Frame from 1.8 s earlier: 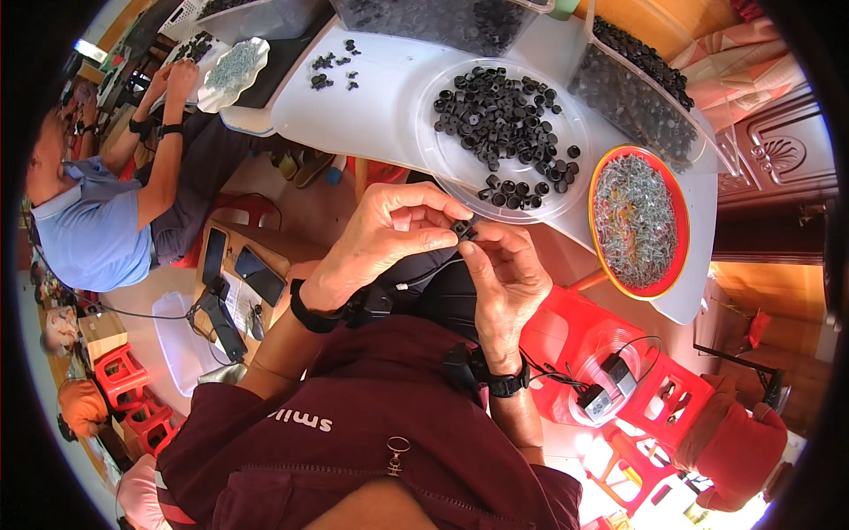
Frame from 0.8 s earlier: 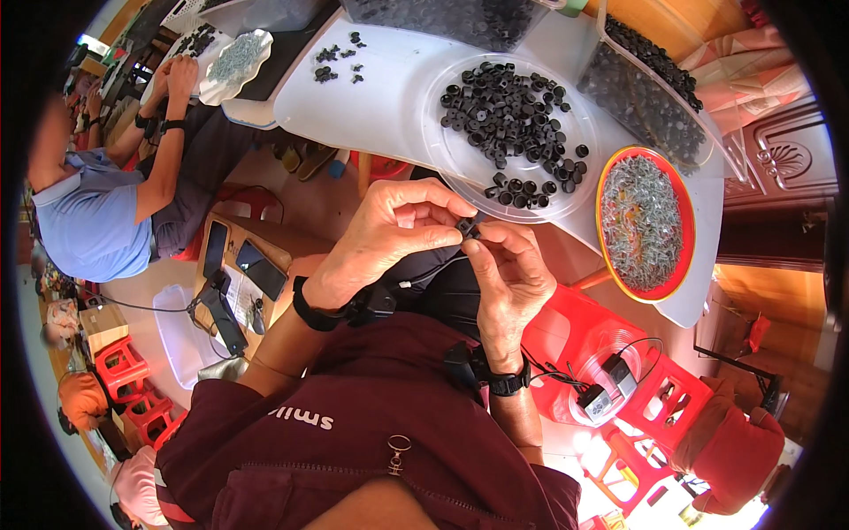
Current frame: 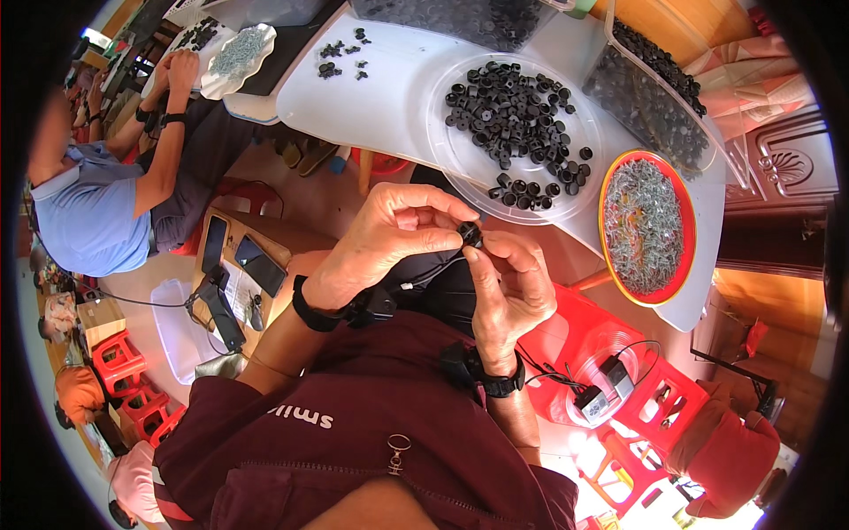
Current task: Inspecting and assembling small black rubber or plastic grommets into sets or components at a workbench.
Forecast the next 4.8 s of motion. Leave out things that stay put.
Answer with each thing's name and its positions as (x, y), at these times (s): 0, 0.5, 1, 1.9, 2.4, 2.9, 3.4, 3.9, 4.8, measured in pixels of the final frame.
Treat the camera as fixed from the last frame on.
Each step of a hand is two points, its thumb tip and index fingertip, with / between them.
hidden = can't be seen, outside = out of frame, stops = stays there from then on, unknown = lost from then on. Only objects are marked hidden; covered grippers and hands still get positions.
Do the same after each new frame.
left hand: (452, 246)/(468, 219) (453, 246)/(467, 217) (456, 248)/(471, 216) (457, 247)/(468, 219) (455, 245)/(471, 220) (457, 238)/(474, 222) (457, 225)/(468, 214) stops
right hand: (471, 252)/(486, 241) (468, 252)/(486, 239) (474, 252)/(492, 243) (472, 253)/(489, 244) (470, 252)/(482, 247) (469, 245)/(483, 234) (469, 234)/(481, 223) (457, 234)/(474, 224) (457, 231)/(473, 217)

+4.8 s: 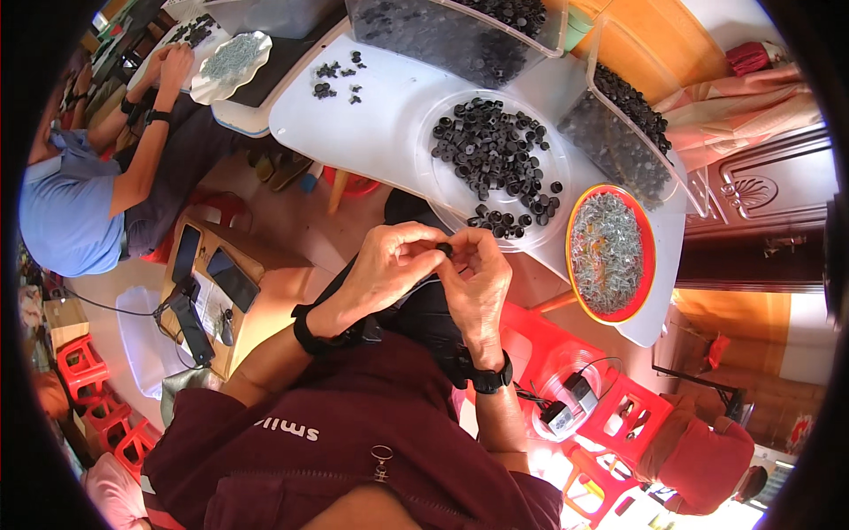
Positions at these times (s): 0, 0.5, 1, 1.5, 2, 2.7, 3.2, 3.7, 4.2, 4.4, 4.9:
right hand: (436, 255)/(451, 243) (437, 256)/(444, 243) (435, 252)/(446, 242) (435, 256)/(453, 244) (427, 263)/(443, 251) (430, 264)/(442, 247) (434, 270)/(445, 245) stops

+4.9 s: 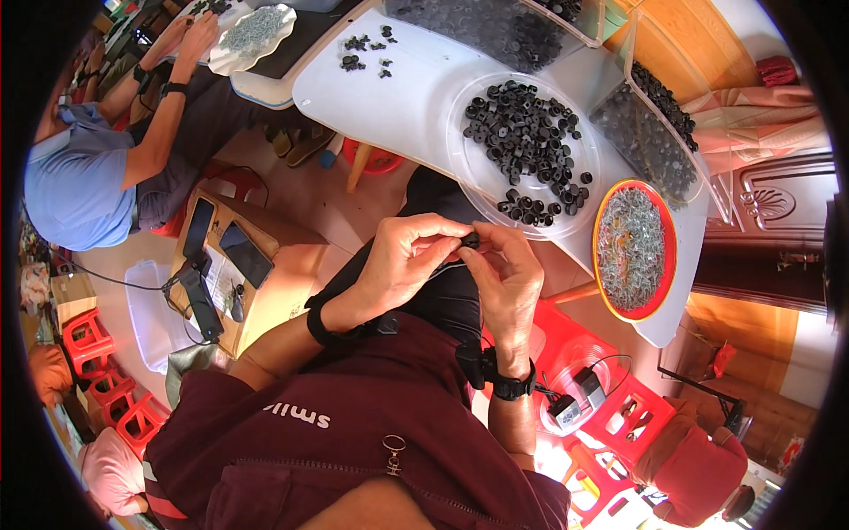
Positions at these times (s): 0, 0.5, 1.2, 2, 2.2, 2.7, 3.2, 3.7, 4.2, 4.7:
left hand: (456, 241)/(469, 230) (452, 238)/(464, 233) (441, 234)/(452, 226) (448, 240)/(466, 225) (449, 243)/(462, 227) (453, 242)/(467, 232) (447, 236)/(459, 229) (442, 231)/(456, 243) (443, 230)/(452, 248) (445, 254)/(449, 249)
right hand: (465, 252)/(477, 228) (461, 248)/(472, 233) (452, 241)/(461, 225) (456, 249)/(474, 241) (455, 251)/(476, 243) (459, 254)/(477, 248) (448, 252)/(475, 229) (448, 250)/(466, 228) (451, 260)/(465, 236) (453, 263)/(456, 245)

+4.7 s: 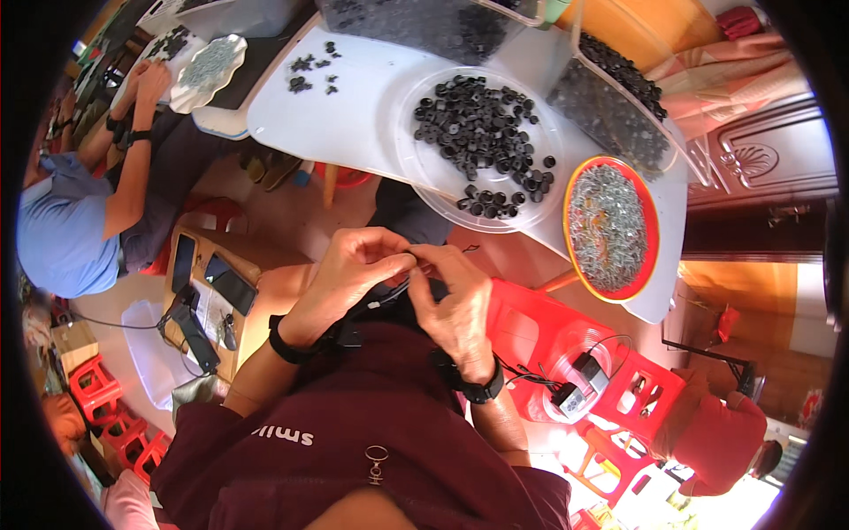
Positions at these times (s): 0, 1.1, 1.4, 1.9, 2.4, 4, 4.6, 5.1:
left hand: (410, 259)/(415, 254) (417, 263)/(421, 264) (415, 257)/(421, 252) (410, 254)/(416, 259) (413, 263)/(410, 272) (410, 253)/(407, 278) (407, 272)/(413, 276) (411, 282)/(409, 287)
right hand: (419, 267)/(419, 249) (415, 267)/(419, 258) (419, 268)/(425, 250) (410, 274)/(423, 262) (407, 277)/(421, 270) (416, 283)/(430, 262) (418, 286)/(412, 263) (411, 289)/(411, 269)

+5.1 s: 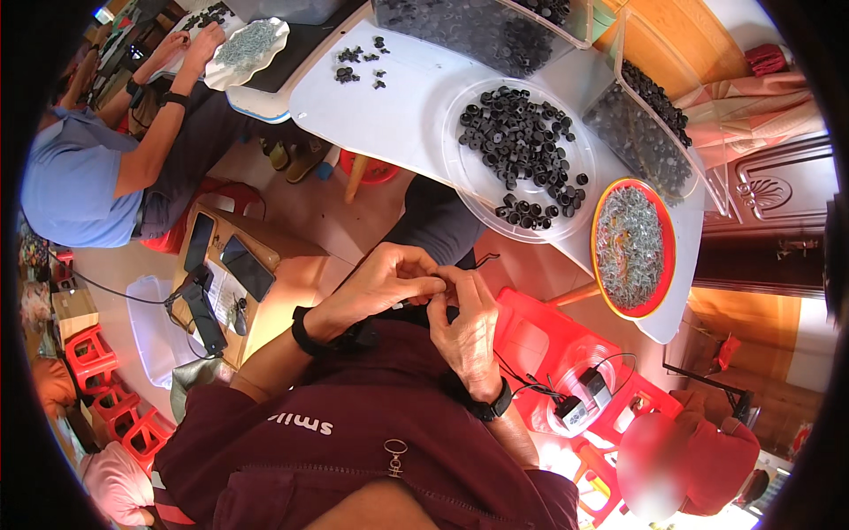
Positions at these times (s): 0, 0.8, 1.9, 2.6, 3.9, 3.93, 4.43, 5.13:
round black plastic cap: hidden hidden hidden hidden (439, 268) (439, 268) (428, 294) (434, 274)
left hand: (442, 283)/(438, 288) (443, 273)/(441, 275) (443, 259)/(426, 275) (437, 282)/(445, 269) (435, 254)/(439, 273) (434, 256)/(439, 272) (424, 282)/(430, 297) (427, 268)/(431, 269)
right hand: (439, 290)/(443, 270) (438, 280)/(446, 285) (434, 276)/(445, 282) (434, 281)/(438, 284) (439, 276)/(449, 262) (438, 277)/(449, 263) (436, 303)/(437, 286) (445, 283)/(450, 270)

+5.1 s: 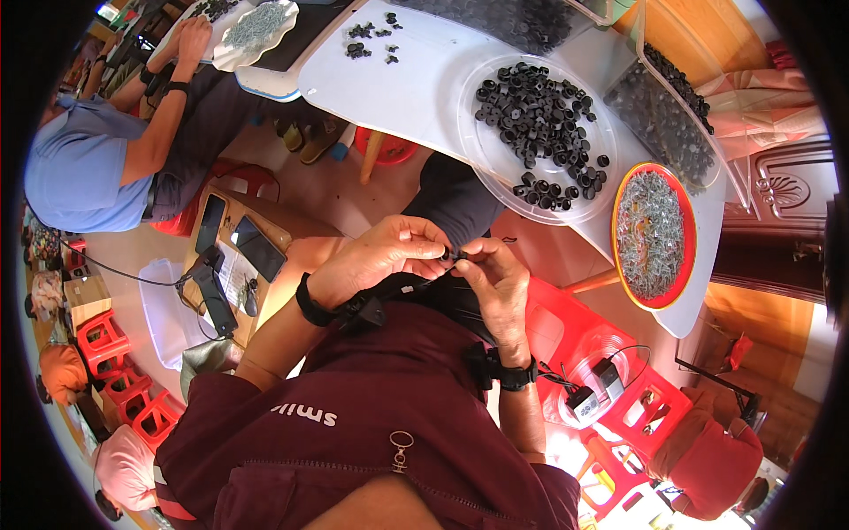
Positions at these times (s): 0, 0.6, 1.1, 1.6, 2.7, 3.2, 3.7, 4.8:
round black plastic cap: (448, 254) (446, 250) (442, 247) (446, 242) (440, 239) (439, 237) (441, 240) (450, 244)
left hand: (441, 248)/(445, 249) (438, 250)/(450, 234) (431, 253)/(446, 232) (433, 248)/(446, 228) (425, 244)/(441, 219) (424, 243)/(438, 220) (429, 248)/(443, 226) (433, 250)/(449, 228)
right hand: (459, 265)/(465, 251) (473, 270)/(481, 251) (452, 263)/(462, 244) (456, 256)/(465, 242) (446, 257)/(455, 242) (446, 255)/(454, 243) (443, 254)/(452, 245) (448, 262)/(465, 250)

